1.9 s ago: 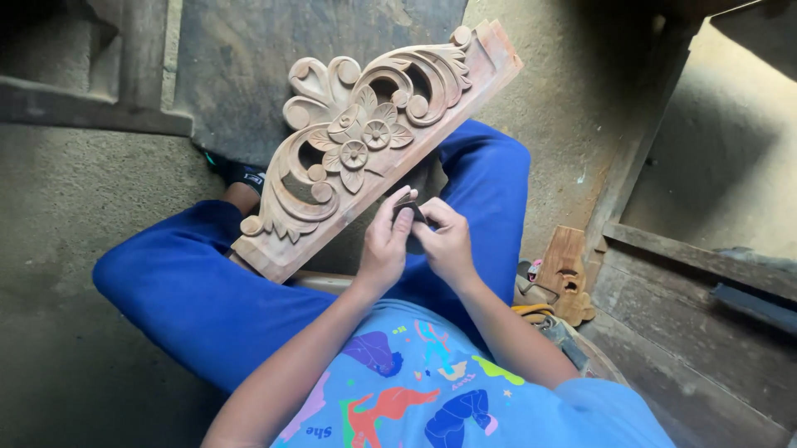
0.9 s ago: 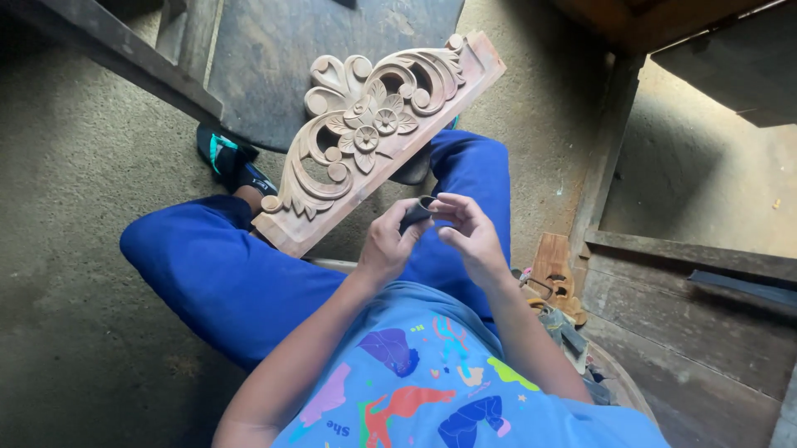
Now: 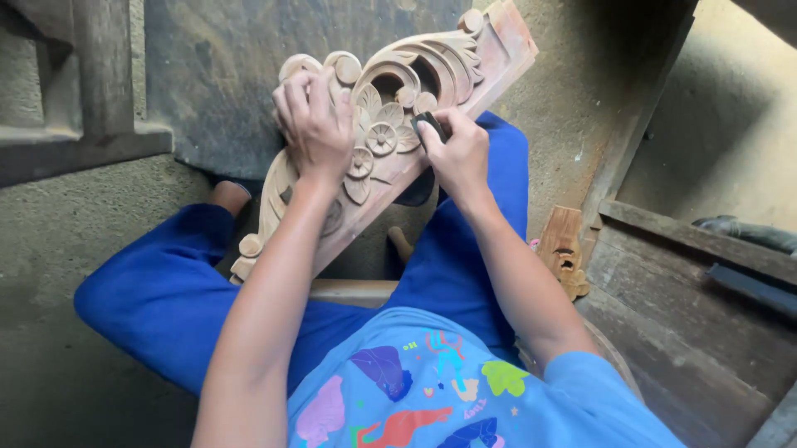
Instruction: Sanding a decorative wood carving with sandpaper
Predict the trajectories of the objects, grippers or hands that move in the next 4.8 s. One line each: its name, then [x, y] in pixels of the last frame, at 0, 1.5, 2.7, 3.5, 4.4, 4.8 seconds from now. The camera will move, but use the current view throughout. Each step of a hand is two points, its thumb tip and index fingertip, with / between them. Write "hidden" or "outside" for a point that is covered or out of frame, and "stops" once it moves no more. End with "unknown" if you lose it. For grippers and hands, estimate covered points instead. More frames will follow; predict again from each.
dark grey sandpaper with yellow backing: [430, 127] [428, 88] [393, 54] [430, 67] outside outside
left hand: [342, 94]/[331, 72] [350, 79]/[330, 52] [343, 63]/[326, 46] [342, 67]/[327, 40] [339, 85]/[325, 60] [340, 92]/[326, 67]
right hand: [423, 125]/[426, 126] [431, 125]/[431, 123] [408, 111]/[411, 107] [447, 95]/[465, 98] outside outside

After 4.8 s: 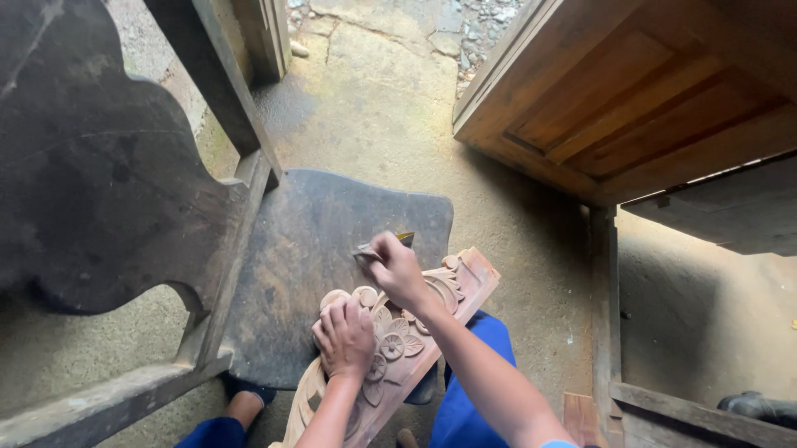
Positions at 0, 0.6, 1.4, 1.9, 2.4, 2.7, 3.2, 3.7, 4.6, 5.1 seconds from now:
folded pinkish-red sandpaper: [367, 256] [431, 354] [434, 361] [435, 356] [435, 357] [433, 356] [432, 358] [432, 358] [436, 408] [444, 439]
left hand: [364, 312]/[356, 296] [367, 313]/[357, 295] [366, 313]/[357, 296] [367, 312]/[359, 296] [367, 313]/[359, 296] [367, 314]/[358, 295] [366, 315]/[357, 297] [366, 315]/[358, 296] [376, 343]/[365, 314] [391, 438]/[367, 397]
right hand: [361, 255]/[374, 257] [421, 340]/[423, 334] [424, 350]/[426, 347] [430, 344]/[429, 340] [430, 345]/[431, 338] [428, 345]/[429, 339] [425, 347]/[426, 339] [425, 347]/[426, 341] [430, 398]/[429, 389] [438, 429]/[436, 419]

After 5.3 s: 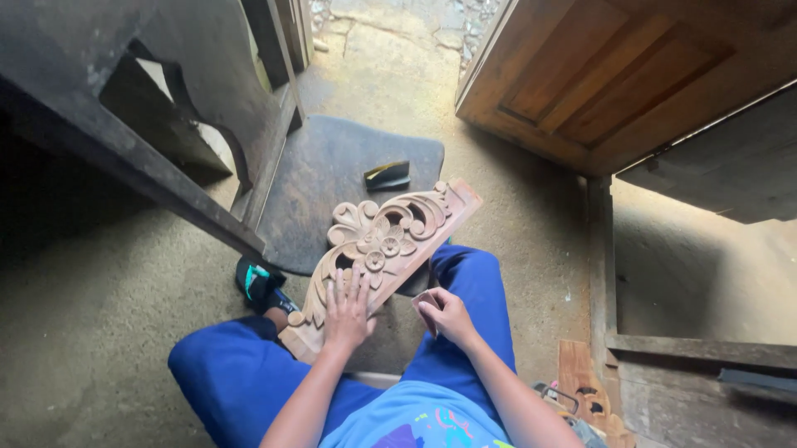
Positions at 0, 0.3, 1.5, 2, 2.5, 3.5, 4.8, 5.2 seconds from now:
folded pinkish-red sandpaper: [425, 310] [424, 311] [419, 312] [416, 312] [416, 313] [413, 314] [414, 222] [414, 221]
left hand: [378, 322]/[368, 277] [374, 314]/[368, 274] [382, 309]/[375, 278] [399, 313]/[395, 306] [401, 314]/[401, 316] [402, 317]/[398, 318] [364, 228]/[358, 219] [363, 227]/[358, 218]
right hand: [423, 305]/[422, 298] [419, 306]/[419, 300] [417, 318]/[416, 311] [420, 320]/[413, 315] [418, 321]/[412, 316] [410, 323]/[410, 317] [412, 223]/[414, 222] [412, 221]/[415, 223]

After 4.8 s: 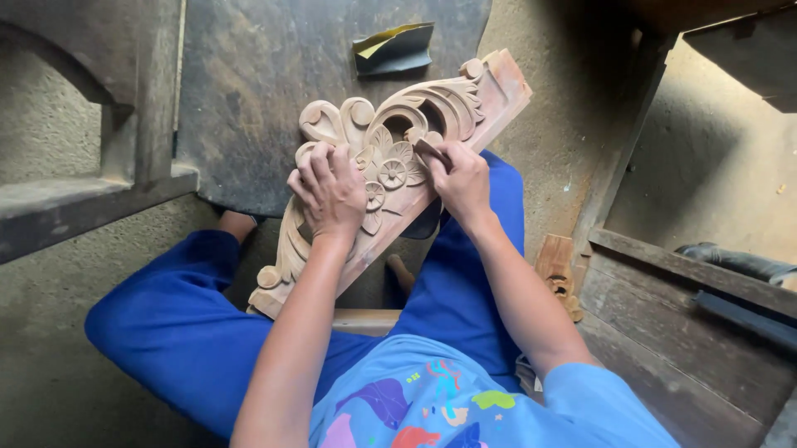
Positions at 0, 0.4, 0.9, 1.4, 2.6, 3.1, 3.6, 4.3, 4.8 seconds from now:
folded pinkish-red sandpaper: [431, 152] [431, 150] [436, 152] [433, 159] [431, 155] [431, 157] [433, 151] [430, 152] [448, 167]
left hand: [353, 162]/[344, 149] [352, 162]/[343, 147] [351, 160]/[344, 146] [353, 161]/[345, 149] [355, 158]/[348, 146] [354, 162]/[346, 147] [355, 161]/[348, 148] [354, 161]/[346, 146] [365, 167]/[365, 149]
right hand: [428, 155]/[430, 152] [427, 150]/[431, 152] [434, 154]/[435, 147] [438, 153]/[436, 160] [433, 163]/[430, 156] [433, 166]/[435, 157] [433, 157]/[439, 156] [432, 156]/[433, 149] [445, 177]/[447, 173]

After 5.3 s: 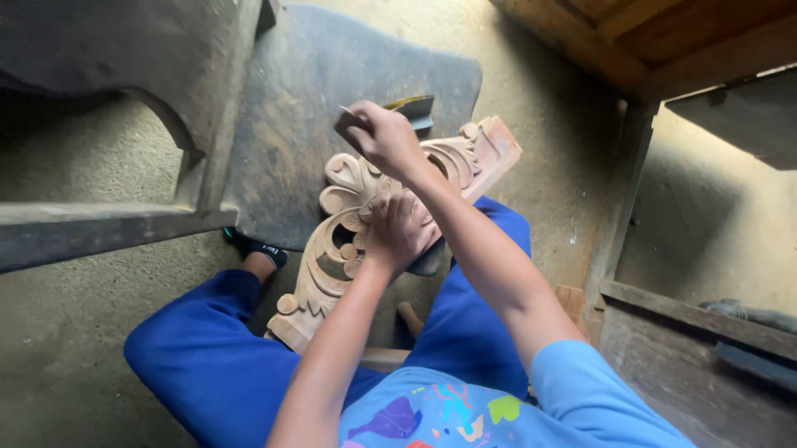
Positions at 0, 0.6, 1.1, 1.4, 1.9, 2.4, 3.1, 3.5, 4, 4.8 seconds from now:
dark grey sandpaper with yellow backing: [412, 113] [393, 197] [419, 308] [456, 231] [422, 197] [421, 194] [421, 195] [425, 196] stops
folded pinkish-red sandpaper: [351, 127] [327, 103] stops
left hand: [432, 224]/[418, 211] [385, 236]/[375, 210] [404, 290]/[405, 288] [365, 199]/[353, 187] [366, 190]/[353, 177] stops
right hand: [347, 132]/[343, 115] [382, 202]/[388, 189] [413, 309]/[420, 309] [451, 225]/[453, 226] [425, 199]/[422, 196] [425, 196]/[422, 193] [426, 198]/[421, 194] [429, 201]/[424, 195] [434, 207]/[430, 200] [429, 202]/[435, 197]

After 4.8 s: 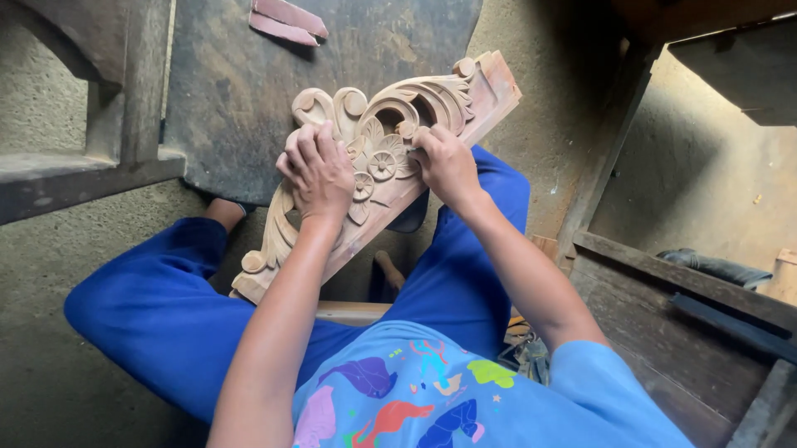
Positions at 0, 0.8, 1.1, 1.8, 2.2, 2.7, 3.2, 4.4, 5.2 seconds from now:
dark grey sandpaper with yellow backing: [413, 148] [413, 145] [429, 157] [411, 149] [410, 141] [411, 135] [415, 152] [421, 161] [462, 183]
left hand: [341, 144]/[327, 124] [338, 142]/[327, 121] [339, 141]/[327, 120] [343, 143]/[332, 121] [350, 134]/[337, 113] [349, 130]/[338, 109] [343, 141]/[332, 121] [341, 142]/[331, 122] [382, 156]/[381, 142]
right hand: [412, 153]/[419, 149] [415, 147]/[415, 143] [436, 167]/[433, 156] [412, 149]/[410, 147] [410, 144]/[409, 138] [414, 144]/[414, 142] [415, 153]/[413, 149] [421, 161]/[424, 160] [457, 166]/[460, 162]

